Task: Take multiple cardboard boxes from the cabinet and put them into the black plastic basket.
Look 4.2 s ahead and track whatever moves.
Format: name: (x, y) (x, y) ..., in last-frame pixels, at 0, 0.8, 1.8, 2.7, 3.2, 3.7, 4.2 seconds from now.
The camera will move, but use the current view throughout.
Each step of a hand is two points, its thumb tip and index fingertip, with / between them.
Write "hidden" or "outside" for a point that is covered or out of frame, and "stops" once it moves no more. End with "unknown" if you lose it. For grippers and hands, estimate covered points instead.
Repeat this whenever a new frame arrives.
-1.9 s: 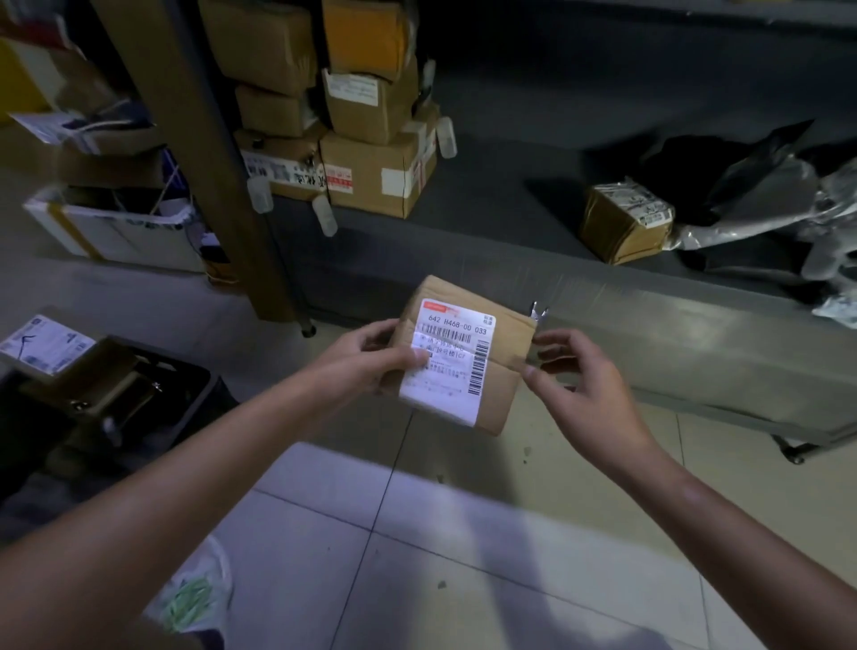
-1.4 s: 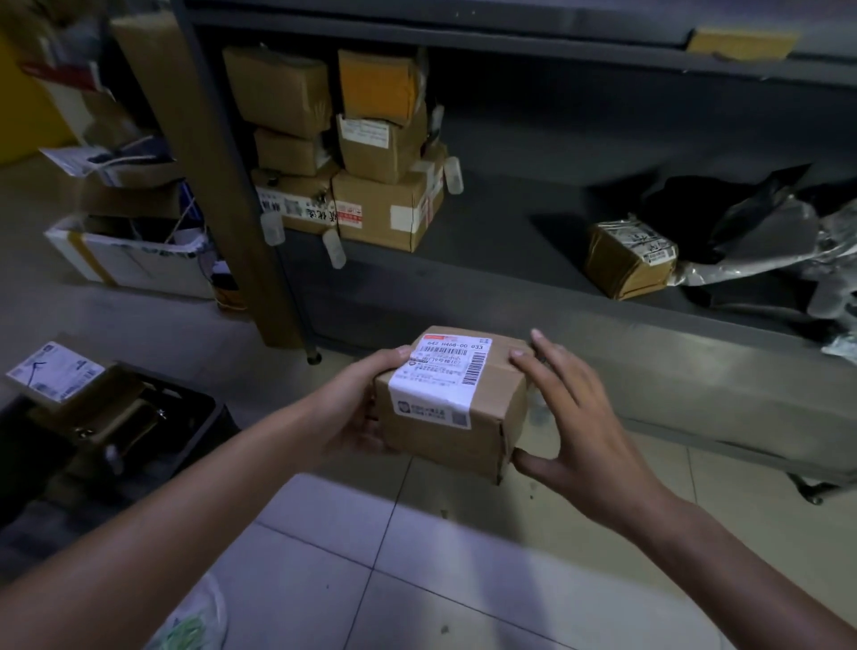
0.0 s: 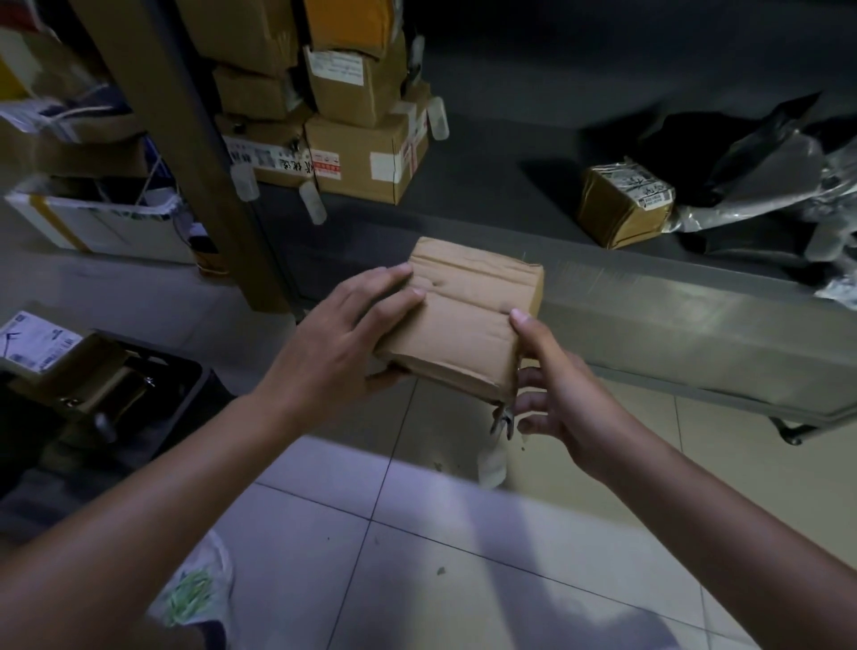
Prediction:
square cardboard box with white and red label: (463, 319) (435, 310) (447, 334) (338, 323) (121, 282) outside outside
left hand: (404, 372)/(418, 286) (412, 376)/(396, 275) (389, 290)/(405, 320) (294, 313)/(301, 306) (79, 285)/(94, 280) outside outside
right hand: (518, 309)/(493, 347) (526, 299)/(494, 333) (505, 324)/(498, 317) (395, 319)/(398, 310) (184, 263)/(190, 259) (15, 263)/(24, 262) outside

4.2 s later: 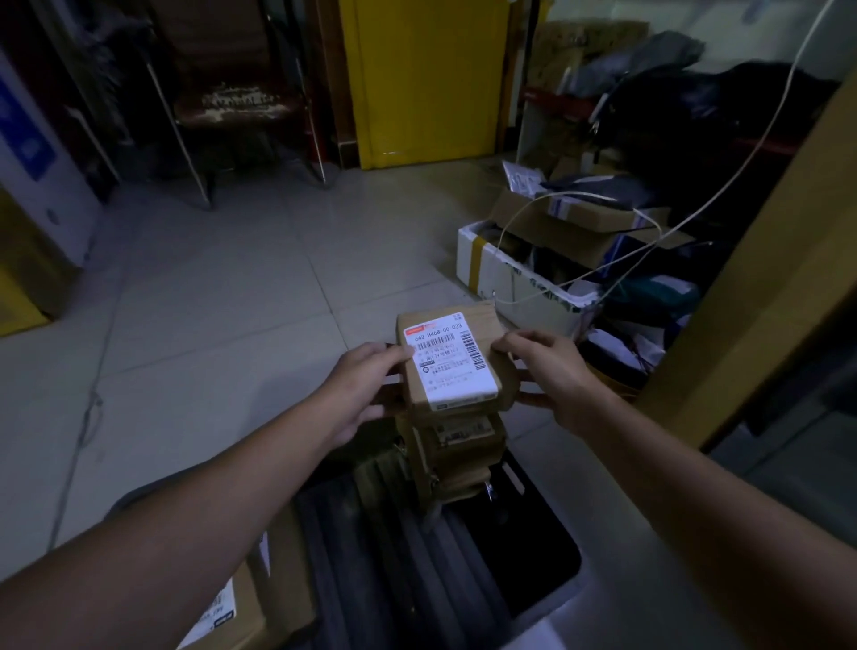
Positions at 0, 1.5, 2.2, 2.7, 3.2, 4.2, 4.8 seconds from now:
left hand: (411, 349)/(411, 352) (412, 357)/(410, 359) (413, 348)/(394, 344) (519, 338)/(501, 314) outside unknown
right hand: (495, 340)/(495, 342) (478, 348)/(483, 350) (480, 338)/(488, 346) (669, 355)/(672, 358) outside unknown

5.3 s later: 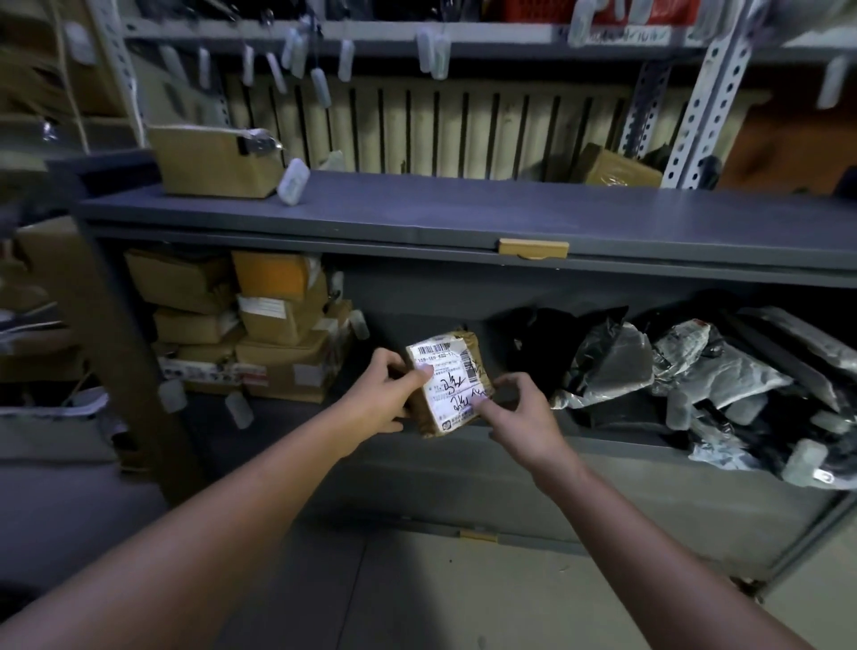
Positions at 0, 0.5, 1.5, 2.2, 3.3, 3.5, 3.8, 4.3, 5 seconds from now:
small crumpled box with handwritten label: (447, 383) (375, 466) (377, 532) (371, 561) (352, 585) (352, 587) (357, 541) (373, 511) (353, 566)
left hand: (430, 365)/(412, 364) (351, 460)/(328, 449) (351, 579)/(343, 476) (328, 614)/(341, 523) (321, 512)/(351, 553) (339, 545)/(362, 561) (325, 535)/(344, 518) (360, 531)/(348, 511) (351, 566)/(356, 488)
right hand: (466, 396)/(484, 389) (393, 498)/(423, 480) (392, 571)/(419, 542) (392, 551)/(393, 545) (410, 636)/(375, 543) (418, 617)/(375, 545) (404, 578)/(416, 503) (369, 549)/(420, 485) (374, 587)/(373, 527)

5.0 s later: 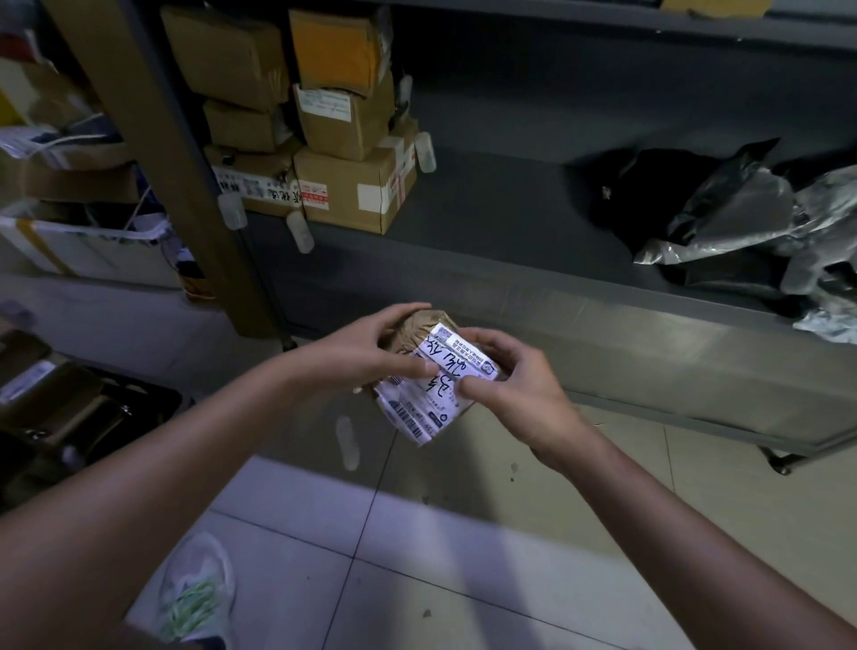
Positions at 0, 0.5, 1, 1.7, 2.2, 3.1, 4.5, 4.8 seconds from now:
small crumpled box with handwritten label: (431, 375) (438, 337) (289, 291) outside outside outside outside outside
left hand: (435, 371)/(436, 307) (428, 330)/(404, 304) (275, 280)/(275, 267) outside outside outside outside outside
right hand: (456, 392)/(454, 343) (464, 333)/(477, 308) (319, 283)/(333, 263) outside/(31, 352) outside outside outside outside

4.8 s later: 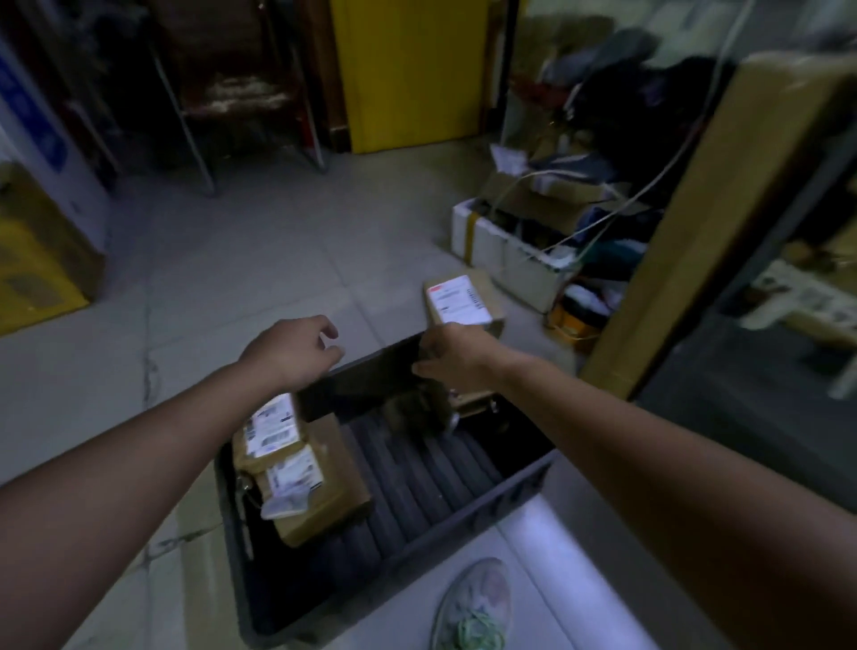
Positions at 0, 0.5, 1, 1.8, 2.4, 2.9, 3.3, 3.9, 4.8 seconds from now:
left hand: (344, 345)/(335, 334) (759, 287)/(731, 275) outside outside outside outside outside outside outside
right hand: (413, 365)/(424, 357) outside outside outside outside outside outside outside outside

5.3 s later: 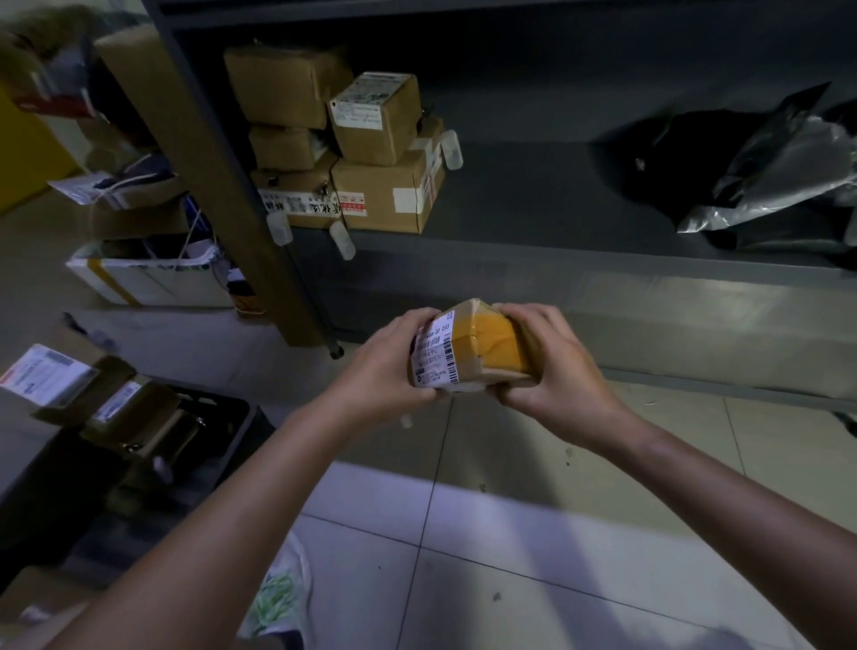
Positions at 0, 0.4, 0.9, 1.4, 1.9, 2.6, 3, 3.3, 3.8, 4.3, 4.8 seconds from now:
cardboard box with orange tape: (471, 347) (456, 328) (451, 347) (484, 318) (464, 342) (454, 361) (463, 319) (458, 307) (463, 334) (449, 331) (368, 313)
left hand: (448, 391)/(444, 309) (442, 325)/(434, 343) (429, 313)/(439, 348) (400, 334)/(413, 329) (441, 338)/(438, 341) (443, 400)/(437, 320) (435, 346)/(380, 274) (450, 332)/(439, 320) (431, 336)/(438, 334) (374, 305)/(397, 322) (311, 309)/(323, 301)
right hand: (491, 388)/(492, 305) (512, 377)/(499, 293) (487, 406)/(483, 307) (491, 363)/(512, 311) (502, 327)/(492, 340) (485, 339)/(483, 341) (495, 330)/(490, 331) (463, 365)/(469, 345) (504, 311)/(487, 316) (497, 311)/(486, 314) (415, 283)/(408, 289)

